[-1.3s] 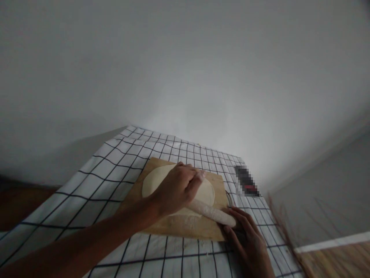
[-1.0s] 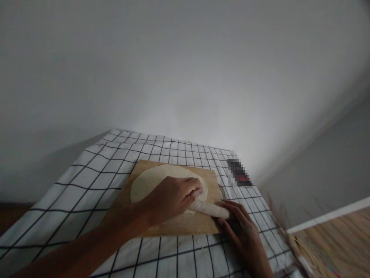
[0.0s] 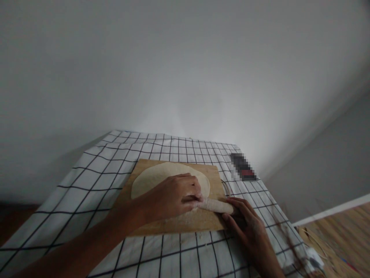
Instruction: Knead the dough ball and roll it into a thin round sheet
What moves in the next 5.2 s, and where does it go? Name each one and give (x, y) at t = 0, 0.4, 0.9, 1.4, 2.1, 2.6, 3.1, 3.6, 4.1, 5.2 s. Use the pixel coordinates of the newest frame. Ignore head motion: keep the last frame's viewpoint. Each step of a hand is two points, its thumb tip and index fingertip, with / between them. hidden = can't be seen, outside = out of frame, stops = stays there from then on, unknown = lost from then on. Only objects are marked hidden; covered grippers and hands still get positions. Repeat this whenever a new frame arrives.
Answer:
wooden rolling pin: (202, 204) (201, 204) (201, 201) (205, 199) (190, 188) (189, 187) (188, 174) (193, 176) (189, 174) (184, 169)
left hand: (200, 201)/(200, 202) (199, 201)/(202, 204) (193, 205)/(205, 192) (193, 187)/(193, 189) (152, 132)/(186, 136) (147, 131)/(185, 137) (182, 168)/(190, 166) (184, 171)/(184, 176) (176, 170)/(181, 163) (175, 164)/(178, 159)
right hand: (227, 214)/(226, 201) (227, 214)/(225, 201) (227, 213)/(225, 203) (233, 206)/(232, 202) (210, 194)/(218, 188) (207, 193)/(214, 186) (200, 165)/(207, 170) (210, 159)/(208, 166) (203, 162)/(201, 163) (196, 157)/(197, 153)

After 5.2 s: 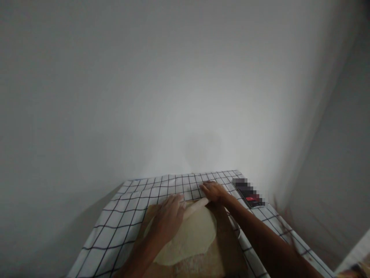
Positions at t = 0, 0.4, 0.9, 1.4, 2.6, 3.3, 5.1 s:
wooden rolling pin: (192, 208) (196, 211) (195, 205) (194, 203) (209, 199) (209, 199) (221, 201)
left hand: (182, 206)/(184, 199) (190, 216)/(191, 203) (178, 202)/(183, 196) (177, 197)/(182, 193) (200, 192)/(203, 190) (198, 198)/(202, 194) (214, 207)/(214, 198)
right hand: (202, 192)/(201, 188) (209, 190)/(208, 195) (208, 189)/(210, 196) (208, 190)/(210, 196) (220, 188)/(225, 195) (224, 184)/(227, 191) (230, 182)/(231, 188)

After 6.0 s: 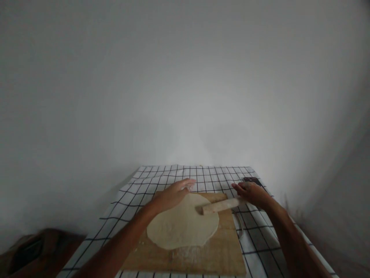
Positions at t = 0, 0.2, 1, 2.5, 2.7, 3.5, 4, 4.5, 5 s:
wooden rolling pin: (223, 205) (226, 207) (193, 208) (202, 195) (210, 205) (205, 192) (221, 221) (204, 216) (204, 212)
left hand: (192, 185)/(197, 182) (181, 186)/(186, 186) (169, 179)/(175, 176) (194, 182)/(197, 179) (201, 205)/(196, 190) (196, 184)/(196, 180) (214, 230)/(215, 215) (191, 212)/(194, 197) (194, 211)/(190, 193)
right hand: (234, 185)/(240, 195) (234, 186)/(240, 195) (212, 209)/(211, 203) (225, 185)/(222, 191) (226, 185)/(221, 189) (230, 181)/(225, 185) (226, 187)/(223, 191) (223, 189)/(220, 191) (223, 189)/(220, 191)

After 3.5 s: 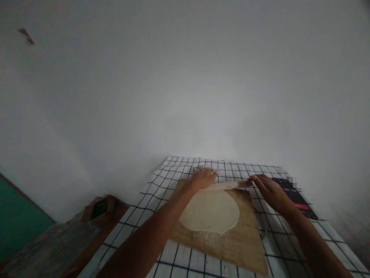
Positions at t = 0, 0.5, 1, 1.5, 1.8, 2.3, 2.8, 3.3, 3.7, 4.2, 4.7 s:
wooden rolling pin: (225, 185) (242, 216) (224, 207) (224, 203) (229, 218) (215, 189) (233, 219) (219, 183) (233, 213) (223, 222) (218, 220)
left hand: (217, 176)/(218, 173) (234, 222)/(236, 208) (212, 201)/(214, 187) (214, 200)/(211, 184) (217, 230)/(220, 202) (212, 171)/(213, 170) (221, 237)/(222, 207) (211, 171)/(208, 166) (226, 226)/(224, 201) (210, 218)/(219, 202) (206, 206)/(208, 193)
right hand: (254, 178)/(248, 182) (249, 184)/(246, 187) (245, 185)/(242, 187) (246, 185)/(242, 187) (246, 186)/(242, 188) (245, 184)/(239, 185) (247, 184)/(242, 185) (254, 180)/(248, 181) (249, 183)/(244, 185) (245, 216)/(246, 222) (240, 210)/(235, 201)

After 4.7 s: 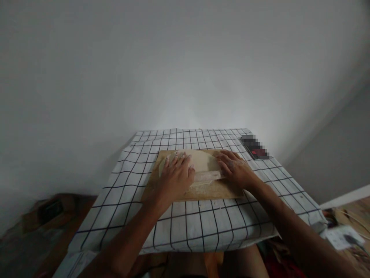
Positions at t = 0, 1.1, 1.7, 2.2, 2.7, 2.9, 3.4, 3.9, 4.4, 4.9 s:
wooden rolling pin: (203, 176) (204, 183) (203, 175) (202, 176) (198, 166) (202, 172) (201, 169) (195, 164) (205, 179) (197, 162)
left hand: (191, 168)/(191, 158) (195, 182)/(196, 167) (193, 171)/(192, 160) (194, 171)/(193, 161) (188, 156)/(187, 152) (193, 167)/(192, 157) (191, 165)/(192, 157) (184, 159)/(185, 156) (194, 188)/(198, 169) (187, 158)/(186, 150)
right hand: (221, 163)/(216, 158) (226, 175)/(219, 168) (219, 160)/(215, 157) (219, 162)/(216, 159) (211, 147)/(209, 151) (219, 160)/(214, 157) (216, 152)/(213, 154) (207, 145)/(206, 147) (226, 179)/(221, 163) unknown

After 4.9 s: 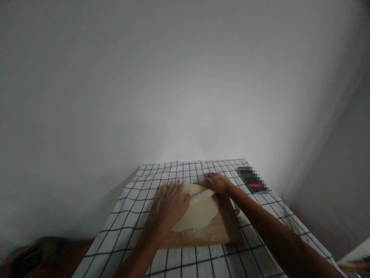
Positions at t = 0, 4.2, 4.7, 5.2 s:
wooden rolling pin: (197, 198) (197, 222) (190, 231) (198, 226)
left hand: (186, 194)/(186, 185) (193, 200)/(192, 191) (187, 220)/(188, 201) (186, 201)/(186, 188)

